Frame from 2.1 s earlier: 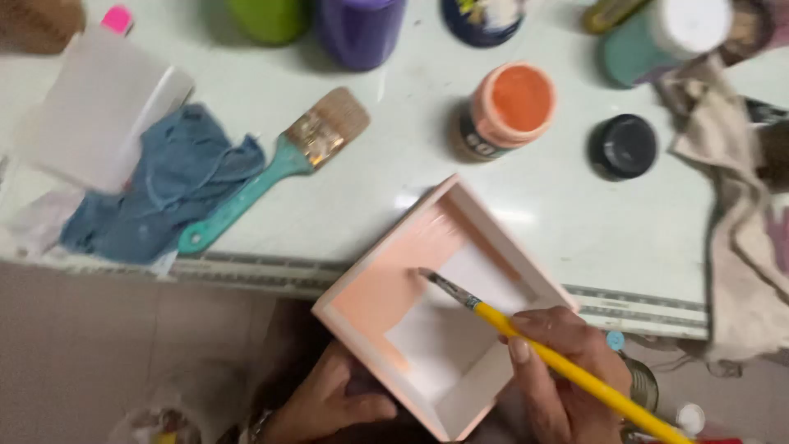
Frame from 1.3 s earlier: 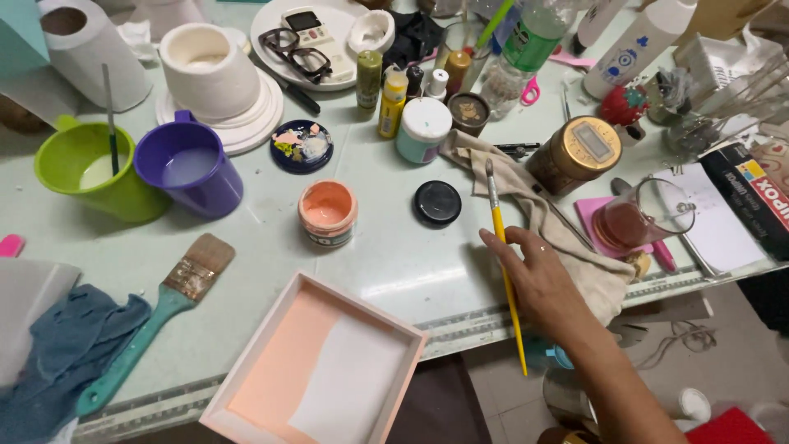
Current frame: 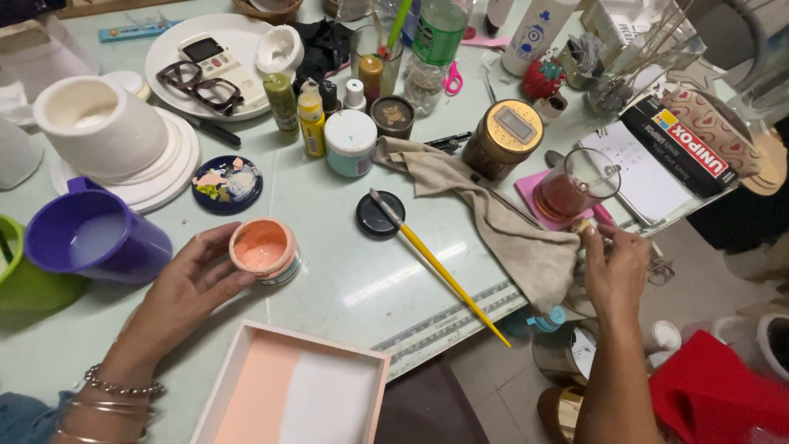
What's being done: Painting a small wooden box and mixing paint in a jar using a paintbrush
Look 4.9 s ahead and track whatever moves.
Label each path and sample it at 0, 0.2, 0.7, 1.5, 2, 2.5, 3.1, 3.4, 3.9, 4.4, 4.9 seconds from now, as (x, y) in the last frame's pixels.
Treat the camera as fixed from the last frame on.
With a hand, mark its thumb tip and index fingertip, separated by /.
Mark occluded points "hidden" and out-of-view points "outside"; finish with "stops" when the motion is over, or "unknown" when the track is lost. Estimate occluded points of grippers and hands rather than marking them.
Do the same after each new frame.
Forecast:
open jar of peach paint: (265, 252) (263, 254) (246, 258) (225, 261) (232, 261) (232, 264) (231, 264) (239, 261) (241, 267) (188, 292) (218, 353)
clear plastic bottle with green label: (438, 43) (438, 43) (439, 30) (391, 170) (348, 235) (324, 239) (304, 246) (296, 249) (266, 218) (348, 194) (314, 210)
left hand: (247, 279)/(243, 231) (252, 284)/(245, 229) (266, 292)/(241, 226) (246, 292)/(208, 230) (252, 293)/(219, 229) (251, 294)/(220, 232) (252, 296)/(221, 232) (257, 297)/(226, 231) (255, 300)/(222, 235) (218, 322)/(151, 251) (221, 394)/(196, 301)
right hand: (594, 229)/(600, 229) (605, 210)/(623, 206) (408, 59)/(451, 17) (374, 218)/(385, 126) (366, 269)/(339, 195) (360, 265)/(329, 200) (358, 261)/(327, 202) (361, 263)/(330, 200) (364, 228)/(373, 154) (425, 172)/(464, 142) (433, 289)/(427, 252)

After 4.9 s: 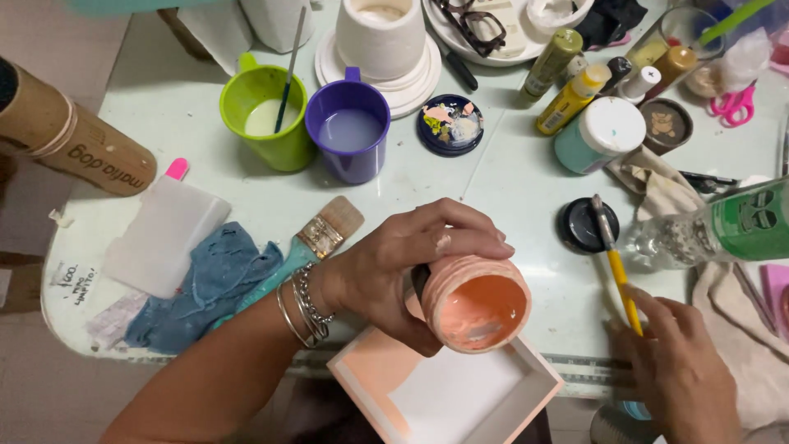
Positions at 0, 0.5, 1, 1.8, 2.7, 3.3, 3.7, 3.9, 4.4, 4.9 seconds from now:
long yellow paintbrush: (631, 311) (769, 294) (724, 317) (621, 367) (598, 382) (617, 360) (570, 363) (544, 362) (548, 363) (577, 365)
open jar of peach paint: (473, 301) (455, 295) (456, 291) (458, 279) (464, 280) (459, 257) (469, 244) (469, 230) (461, 239) (466, 242)
left hand: (453, 337)/(499, 248) (412, 336)/(483, 257) (421, 325)/(485, 254) (433, 319)/(486, 240) (447, 321)/(453, 207) (458, 293)/(480, 212) (476, 276)/(477, 201) (463, 259)/(468, 190) (475, 281)/(460, 199) (481, 277)/(464, 202)
right hand: (623, 331)/(635, 291) (783, 382)/(780, 349) unknown

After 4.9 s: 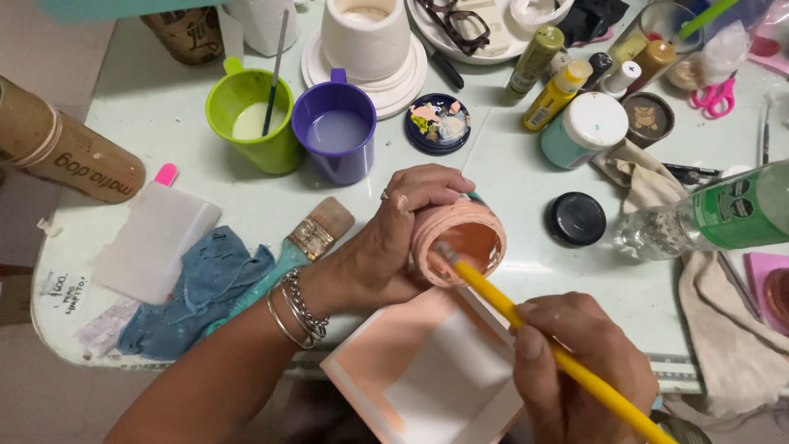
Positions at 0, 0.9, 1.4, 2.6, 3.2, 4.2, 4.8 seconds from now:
long yellow paintbrush: (567, 360) (571, 368) (571, 357) (550, 354) (573, 352) (598, 337) (576, 339)
left hand: (473, 275)/(454, 202) (468, 259)/(461, 195) (465, 266)/(452, 185) (467, 269)/(451, 182) (465, 266)/(449, 185) (461, 264)/(449, 188) (454, 267)/(447, 189)
right hand: (537, 329)/(538, 313) (526, 325)/(523, 315) (534, 323)/(537, 305) (523, 319)/(522, 305) (527, 317)/(525, 301) (566, 311)/(581, 299) (543, 309)/(548, 295)

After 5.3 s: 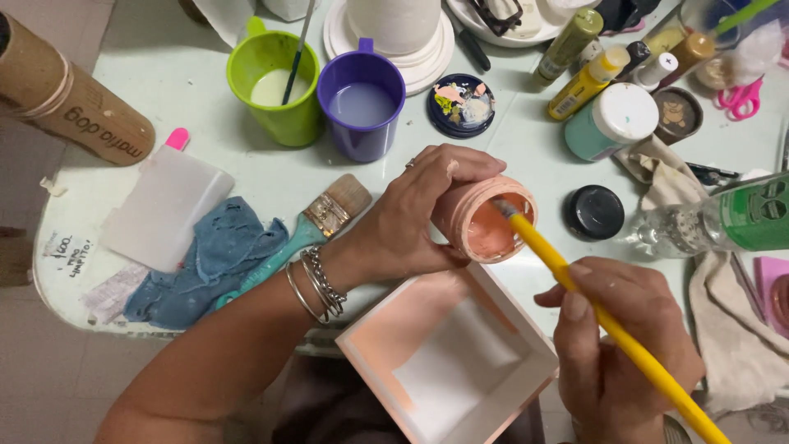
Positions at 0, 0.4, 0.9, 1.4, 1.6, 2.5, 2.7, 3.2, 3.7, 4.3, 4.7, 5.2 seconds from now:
long yellow paintbrush: (619, 335) (617, 344) (625, 342) (615, 411) (613, 428) (554, 432) outside outside (563, 431) outside (567, 439) outside
open jar of peach paint: (487, 218) (486, 219) (484, 217) (465, 174) (459, 177) (454, 184) stops
left hand: (495, 253)/(490, 173) (499, 256)/(491, 173) (496, 254)/(492, 170) (477, 220)/(453, 148) (468, 223)/(446, 156) (442, 271)/(408, 269) (449, 286)/(420, 285) (446, 301)/(439, 251) (434, 296)/(441, 256) (432, 292)/(438, 257) (435, 292)/(439, 258) (431, 286)/(438, 255)

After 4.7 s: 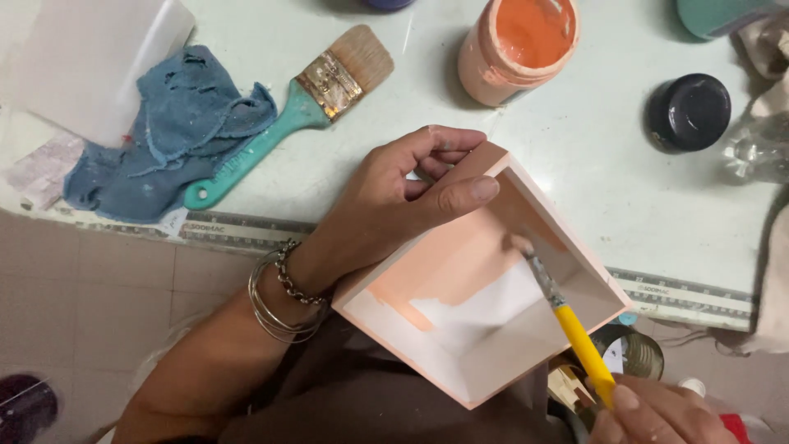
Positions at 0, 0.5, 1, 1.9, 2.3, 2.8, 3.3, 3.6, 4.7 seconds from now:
small square wooden box, peach and white: (483, 276) (480, 271) (493, 278) (492, 301) (487, 304) (487, 302) (487, 305) (476, 303) (479, 292)
long yellow paintbrush: (598, 372) (618, 385) (658, 398) (531, 354) (571, 346) (559, 342) (585, 350) (622, 364) (633, 413)
left hand: (487, 192)/(487, 150) (483, 184)/(486, 146) (399, 217)/(395, 166) (402, 275)/(376, 224) (401, 281)/(376, 224) (404, 278)/(379, 225) (404, 280)/(377, 228) (401, 282)/(372, 229) (412, 296)/(376, 224)
right hand: (599, 414)/(623, 380) (616, 402)/(631, 381) (639, 409)/(616, 405) (544, 382)/(540, 341) (569, 348)/(569, 339) (574, 370)/(546, 333) (588, 352)/(571, 338) (583, 312)/(588, 287) (620, 378)/(605, 366)

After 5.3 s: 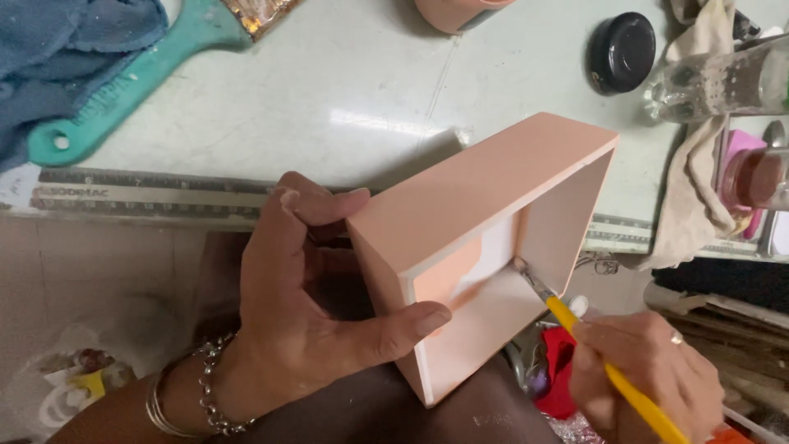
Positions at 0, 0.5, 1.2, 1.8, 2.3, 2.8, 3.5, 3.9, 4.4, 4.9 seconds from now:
small square wooden box, peach and white: (481, 253) (491, 266) (489, 264) (487, 265) (480, 246) (502, 210) stops
long yellow paintbrush: (623, 385) (609, 394) (619, 387) (610, 375) (628, 290) (719, 211) (713, 119) (720, 120) (714, 127) (752, 173)
open jar of peach paint: (462, 7) (462, 7) (462, 7) (462, 7) (462, 7) outside (491, 8) (490, 3) outside outside
left hand: (432, 322)/(356, 209) (458, 358)/(370, 235) (455, 356)/(369, 235) (450, 353)/(365, 234) (415, 196)/(379, 117) (499, 33)/outside (514, 9)/outside (531, 14)/outside (538, 8)/outside (500, 26)/outside
right hand: (599, 330)/(582, 328) (592, 368)/(575, 363) (588, 349)/(581, 336) (585, 341)/(580, 329) (701, 296)/(674, 300) (751, 242)/(736, 196) (634, 42)/(647, 17) (615, 32)/(622, 16) (618, 30)/(630, 5) outside/(740, 187)

